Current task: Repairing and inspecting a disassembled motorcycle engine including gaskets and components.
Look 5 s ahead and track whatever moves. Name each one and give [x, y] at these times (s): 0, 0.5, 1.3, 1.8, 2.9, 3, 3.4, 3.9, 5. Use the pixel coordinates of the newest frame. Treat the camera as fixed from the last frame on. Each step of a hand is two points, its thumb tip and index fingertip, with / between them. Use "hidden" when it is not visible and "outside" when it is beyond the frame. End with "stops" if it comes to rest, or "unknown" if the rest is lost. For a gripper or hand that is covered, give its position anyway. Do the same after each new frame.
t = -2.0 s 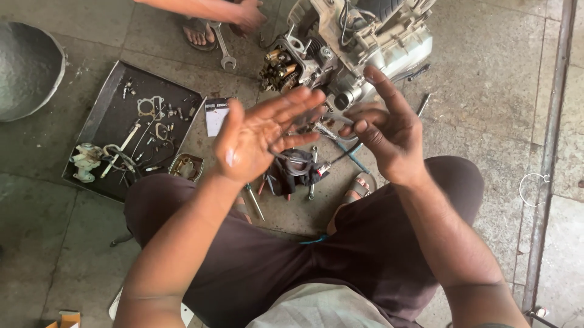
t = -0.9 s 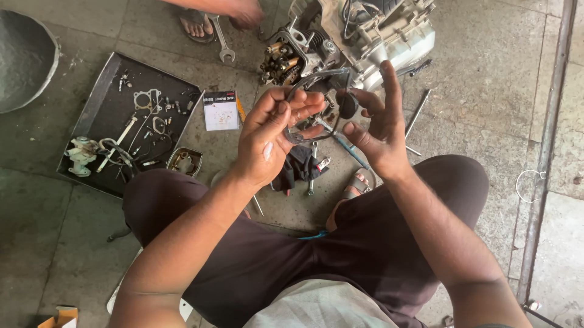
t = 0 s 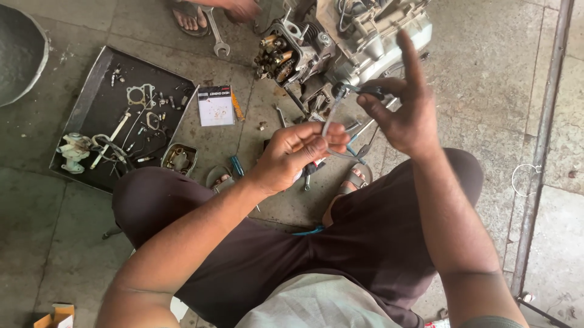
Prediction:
black rubber valve cover gasket: [353, 118] [340, 105] [331, 101] [327, 105] [308, 97] [312, 102] [314, 108] [302, 94] [313, 110]
left hand: [324, 142]/[340, 129] [314, 129]/[327, 106] [308, 126]/[323, 103] [310, 127]/[323, 98] [300, 120]/[305, 73] [302, 122]/[310, 74] [290, 118]/[313, 84] [227, 116]/[301, 74] [249, 122]/[307, 80]
right hand: [358, 100]/[410, 37] [334, 165]/[333, 100] [370, 134]/[356, 88] [352, 135]/[330, 82] [342, 157]/[319, 118] [353, 150]/[324, 107] [332, 162]/[309, 104] [323, 167]/[305, 118] [337, 138]/[317, 82]

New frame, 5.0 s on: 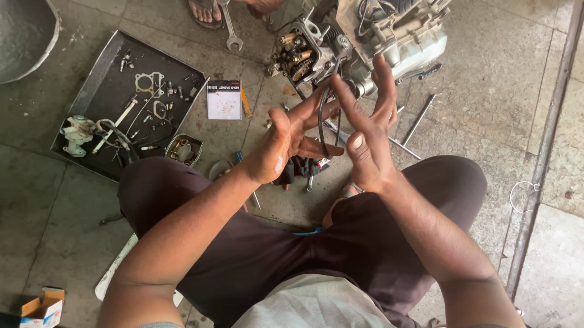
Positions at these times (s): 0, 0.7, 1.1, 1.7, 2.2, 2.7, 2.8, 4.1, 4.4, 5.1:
black rubber valve cover gasket: [331, 109] [335, 110] [330, 104] [310, 76] [307, 78] [278, 68] [281, 68] [303, 82] [299, 80] [292, 80]
left hand: [269, 116]/[324, 79] [269, 117]/[329, 80] [264, 111]/[321, 71] [241, 103]/[296, 52] [242, 103]/[293, 53] [237, 114]/[263, 46] [231, 111]/[264, 48] [205, 125]/[276, 52] [208, 140]/[264, 55] [205, 139]/[258, 55]
right hand: [354, 139]/[336, 82] [380, 128]/[348, 85] [366, 146]/[339, 100] [330, 174]/[320, 127] [316, 187]/[307, 142] [299, 213]/[283, 159] [327, 209]/[291, 174] [367, 167]/[352, 125] [367, 177]/[350, 117] [361, 165]/[348, 121]

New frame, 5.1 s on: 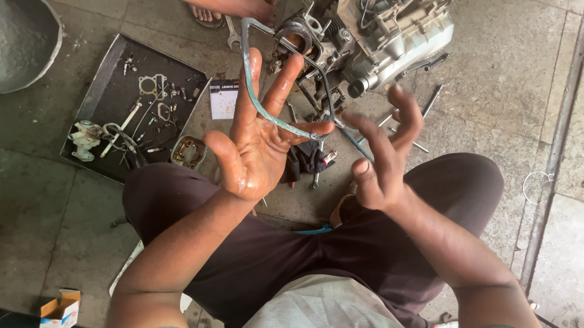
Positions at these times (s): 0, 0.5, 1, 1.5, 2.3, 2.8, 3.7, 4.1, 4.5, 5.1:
black rubber valve cover gasket: [287, 78] [280, 81] [289, 78] [295, 76] [317, 102] [327, 106] [269, 143] [263, 148] stops
left hand: [199, 143]/[252, 54] [211, 139]/[251, 61] [270, 127]/[258, 66] [258, 121]/[259, 67] [270, 124]/[294, 76] [239, 132]/[296, 69] [210, 155]/[255, 98] [204, 160]/[252, 102] [204, 162]/[244, 107] [207, 159]/[247, 102]
right hand: [362, 163]/[349, 118] [353, 164]/[328, 118] [337, 184]/[319, 127] [330, 191]/[309, 139] [379, 102]/[388, 64] [369, 112]/[375, 75] [340, 164]/[331, 118] [332, 183]/[313, 135] [327, 179]/[315, 136] [325, 175]/[313, 136]

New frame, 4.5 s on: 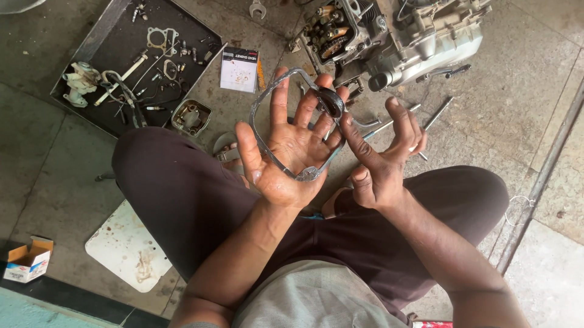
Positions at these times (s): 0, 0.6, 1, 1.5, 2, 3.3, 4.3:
black rubber valve cover gasket: [297, 124] [298, 124] [293, 122] [290, 121] [293, 123] [274, 117] [279, 119]
left hand: [233, 129]/[284, 77] [236, 126]/[287, 72] [230, 128]/[280, 69] [233, 132]/[277, 71] [244, 137]/[280, 71] [265, 148]/[241, 77] [234, 153]/[245, 75]
right hand: [357, 171]/[348, 123] [354, 166]/[344, 123] [359, 168]/[344, 127] [367, 174]/[351, 138] [357, 165]/[337, 132] [320, 229]/[295, 166] [350, 175]/[333, 114]

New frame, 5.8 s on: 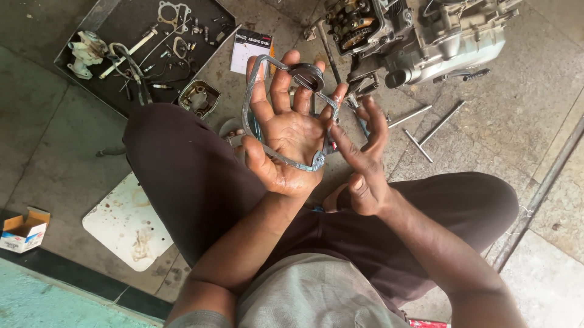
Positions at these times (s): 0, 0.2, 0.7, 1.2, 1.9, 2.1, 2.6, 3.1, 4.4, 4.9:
black rubber valve cover gasket: [290, 113] [288, 114] [284, 112] [280, 115] [281, 116] [279, 115] [277, 118] [300, 119] [318, 126] [339, 129]
left hand: [243, 147]/[262, 67] [241, 148]/[262, 68] [237, 151]/[252, 67] [241, 158]/[245, 73] [242, 157]/[247, 73] [242, 159]/[245, 72] [256, 176]/[234, 70] [264, 166]/[272, 65] [272, 145]/[301, 63] [298, 155]/[332, 78]
right hand: [359, 181]/[332, 130] [353, 191]/[329, 137] [362, 205]/[326, 153] [336, 207]/[328, 144] [348, 187]/[331, 131] [346, 196]/[326, 141] [363, 208]/[319, 163] [391, 160]/[351, 117] [402, 169]/[372, 114] [362, 195]/[360, 93]

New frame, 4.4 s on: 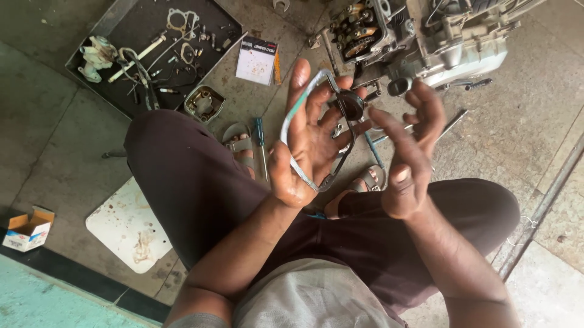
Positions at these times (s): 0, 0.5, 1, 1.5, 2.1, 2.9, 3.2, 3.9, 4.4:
black rubber valve cover gasket: [318, 129] [339, 133] [341, 128] [346, 130] [324, 126] [315, 125] [322, 127] [329, 131] [338, 138]
left hand: [273, 147]/[304, 68] [299, 157]/[334, 83] [304, 157]/[337, 87] [300, 147]/[347, 84] [277, 121]/[313, 62] [267, 125]/[296, 59] [283, 132]/[308, 62] [278, 110]/[322, 75] [296, 121]/[332, 67]
right hand: [402, 173]/[372, 119] [360, 197]/[361, 98] [355, 204]/[341, 118] [366, 214]/[337, 149] [402, 148]/[380, 120] [420, 166]/[367, 151] [411, 180]/[377, 122] [395, 174]/[383, 109] [405, 145]/[408, 103]

